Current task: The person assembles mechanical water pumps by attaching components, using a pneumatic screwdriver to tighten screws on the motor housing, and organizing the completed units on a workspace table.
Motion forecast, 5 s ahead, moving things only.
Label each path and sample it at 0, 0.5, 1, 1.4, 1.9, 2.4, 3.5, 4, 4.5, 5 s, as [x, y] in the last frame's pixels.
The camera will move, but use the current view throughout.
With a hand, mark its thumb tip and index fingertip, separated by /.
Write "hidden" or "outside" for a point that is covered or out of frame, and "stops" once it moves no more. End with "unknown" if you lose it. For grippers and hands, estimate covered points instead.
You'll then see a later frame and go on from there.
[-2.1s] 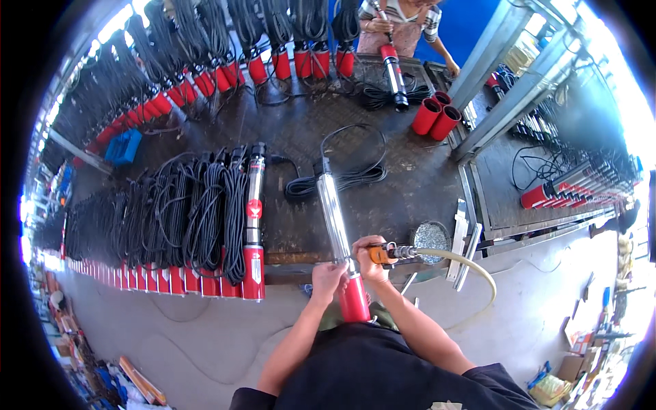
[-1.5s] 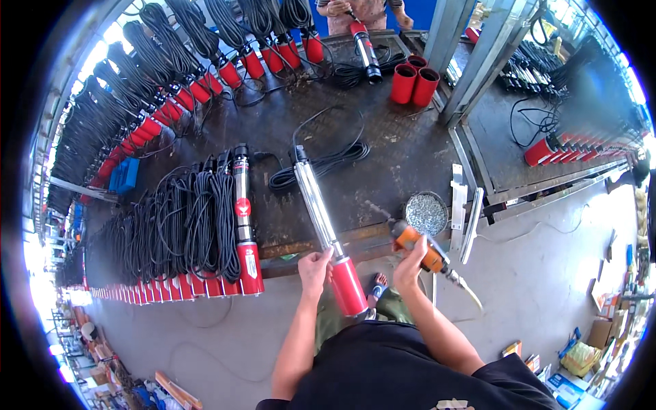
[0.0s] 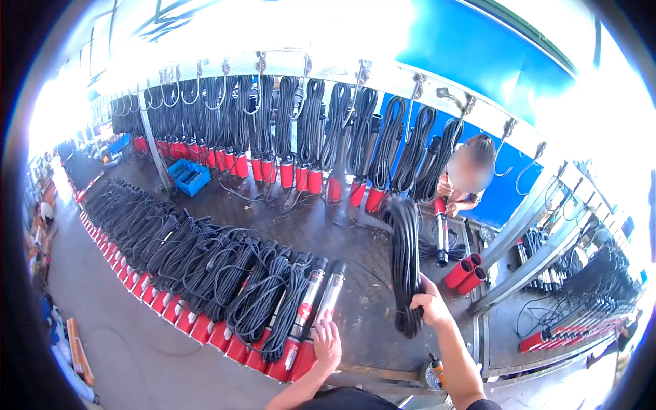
steel pump with red base: [326, 307] [383, 327] stops
coiled black power cable: [406, 266] [332, 306] hidden hidden hidden hidden hidden hidden hidden hidden
orange pneumatic screwdriver: [438, 369] [438, 369] [438, 369] [434, 375] [476, 383] [464, 396] [465, 374] [430, 386] [423, 356] hidden
left hand: [331, 334]/[326, 322] [290, 312]/[292, 304] [340, 338]/[336, 335] [427, 356]/[436, 350] [450, 375]/[452, 369] [444, 389]/[445, 381] [410, 355]/[409, 349] [432, 363]/[418, 368] [432, 333]/[426, 337] [438, 348]/[429, 346]
right hand: [411, 301]/[403, 280] [328, 311]/[320, 307] [400, 349]/[394, 350] [428, 360]/[421, 360] [461, 369]/[461, 365] [458, 383]/[447, 383] [464, 365]/[451, 362] [429, 378]/[415, 375] outside outside

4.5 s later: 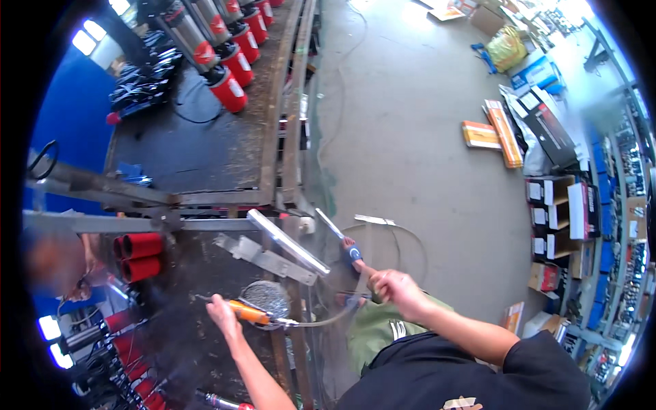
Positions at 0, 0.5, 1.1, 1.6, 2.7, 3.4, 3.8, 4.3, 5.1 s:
stack of flat metal mesh strips: [266, 259] [266, 259] [266, 259] [266, 259] [266, 259] [266, 259] [266, 259] [266, 247] [260, 242]
bundle of shiny metal channels: [288, 242] [288, 242] hidden hidden [290, 236] [299, 233] [276, 290] [260, 344] [195, 297]
shiny metal channel strip: [375, 220] [375, 220] [371, 212] [334, 232] hidden hidden hidden hidden hidden
left hand: [217, 296]/[224, 302] [229, 320]/[231, 321] [226, 308]/[212, 319] [221, 301]/[201, 308] [265, 292]/[233, 301] [252, 280]/[230, 283] [257, 263]/[269, 256] [257, 325]/[268, 331] [187, 289]/[179, 253]
right hand: [380, 281]/[371, 282] [397, 235]/[399, 235] [368, 218]/[368, 214] [331, 239]/[333, 234] [287, 234]/[296, 219] [293, 226]/[300, 217] [276, 269]/[275, 261] [278, 261]/[283, 234] [272, 258]/[263, 257]

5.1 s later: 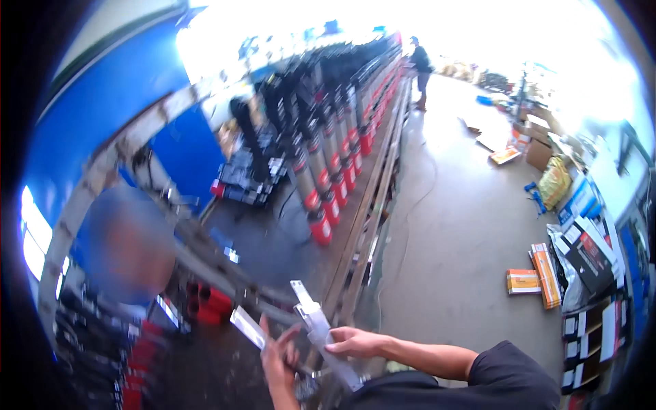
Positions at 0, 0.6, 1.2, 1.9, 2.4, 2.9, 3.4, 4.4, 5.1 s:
orange pneumatic screwdriver: [286, 377] [286, 377] [289, 375] [322, 352] [345, 334] [407, 242] [402, 166] [375, 157] [375, 157]
round dish of screws: [294, 381] [294, 381] [295, 386] [330, 364] [354, 347] [388, 242] [405, 172] [381, 164] [381, 164]
stack of flat metal mesh strips: [322, 334] [337, 367] hidden hidden hidden hidden hidden [409, 130] [402, 131]
bundle of shiny metal channels: [269, 346] [319, 340] outside [277, 394] [301, 376] [326, 275] [359, 206] [391, 136] [388, 158]
left hand: [265, 340]/[263, 320] [330, 331]/[321, 317] [247, 408]/[245, 403] outside [311, 368]/[302, 367] [353, 283]/[340, 281] [392, 181]/[382, 174] [395, 129]/[391, 133] [390, 152]/[386, 155]
right hand: [325, 345]/[318, 344] [345, 386]/[346, 379] [312, 393]/[293, 358] [305, 378]/[293, 363] [367, 355]/[349, 326] [420, 262]/[412, 233] [411, 181]/[407, 160] [418, 143]/[420, 146] [412, 146]/[416, 147]

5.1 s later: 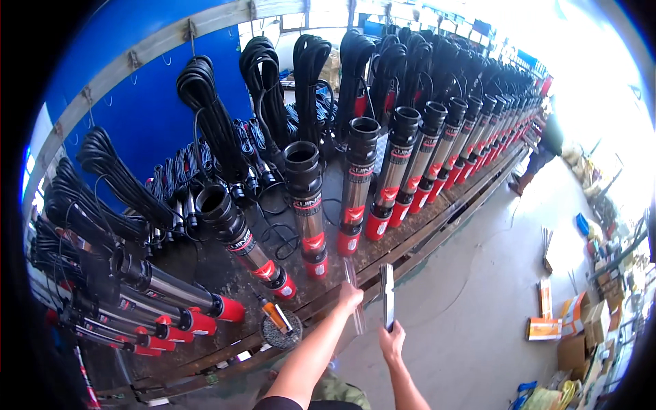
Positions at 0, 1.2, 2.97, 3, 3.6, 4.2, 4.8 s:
stack of flat metal mesh strips: [388, 297] [355, 291] [343, 300] stops
bundle of shiny metal channels: [354, 295] [372, 278] stops
coiled black power cable: hidden hidden [64, 300] [73, 311] [106, 337] [147, 336] [150, 333]
left hand: [362, 291]/[356, 288] [207, 368]/[208, 367] unknown
right hand: [385, 326]/[391, 331] [358, 323]/[373, 311] [64, 297]/[56, 288] [71, 305]/[64, 296] [97, 332]/[96, 326] [146, 342]/[143, 331] [157, 352]/[157, 349]

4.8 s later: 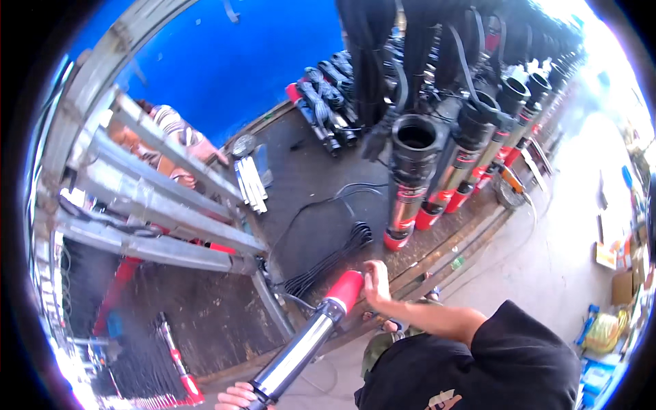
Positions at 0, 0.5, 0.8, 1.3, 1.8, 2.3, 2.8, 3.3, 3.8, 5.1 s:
steel pump with red base: [299, 351] [371, 328] [465, 306] [464, 278] [456, 327] [428, 345] [445, 334] [435, 345] [437, 343] [438, 312]
single metal mesh strip: hidden hidden hidden hidden [532, 201] [402, 275] [396, 274] [414, 302] [415, 303] [410, 299]
left hand: outside/[239, 404] outside outside/[467, 397] [509, 387]/[501, 384] [463, 376]/[453, 362] [391, 275]/[388, 265] [371, 285]/[369, 276] [400, 318]/[398, 305] [404, 325]/[409, 306] [436, 379]/[437, 380]
right hand: [364, 273]/[362, 269] [362, 276]/[346, 293] [429, 275]/[429, 281] [539, 191]/[545, 191] [527, 222]/[528, 218] [405, 283]/[405, 273] [400, 299]/[406, 303] [428, 291]/[416, 286] [435, 292]/[419, 291] [431, 287]/[419, 285]

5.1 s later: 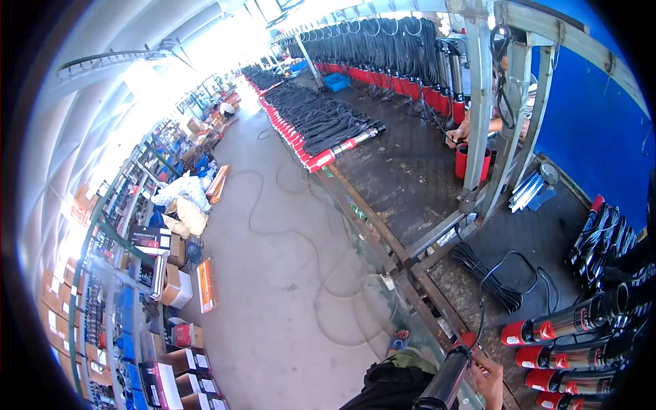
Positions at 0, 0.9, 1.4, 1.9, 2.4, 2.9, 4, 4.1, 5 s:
steel pump with red base: [447, 379] [427, 381] [424, 375] [427, 377] [439, 367] [498, 265] [485, 301] stops
single metal mesh strip: [462, 352] [464, 352] [463, 351] [462, 350] [453, 351] [487, 297] [463, 321] stops
left hand: [343, 384]/[340, 385] [451, 327]/[454, 321] [447, 346]/[455, 344] [443, 359]/[458, 342] [434, 363]/[444, 343] [482, 290]/[476, 299] [468, 320]/[467, 315] [465, 324]/[464, 312] [465, 336]/[471, 319]
right hand: [474, 368]/[475, 357] [470, 365]/[471, 354] [465, 371]/[468, 357] [455, 381]/[466, 361] [454, 369]/[448, 336] [480, 297]/[487, 292] [466, 319]/[477, 321] [461, 319]/[474, 321] [468, 324]/[466, 328]

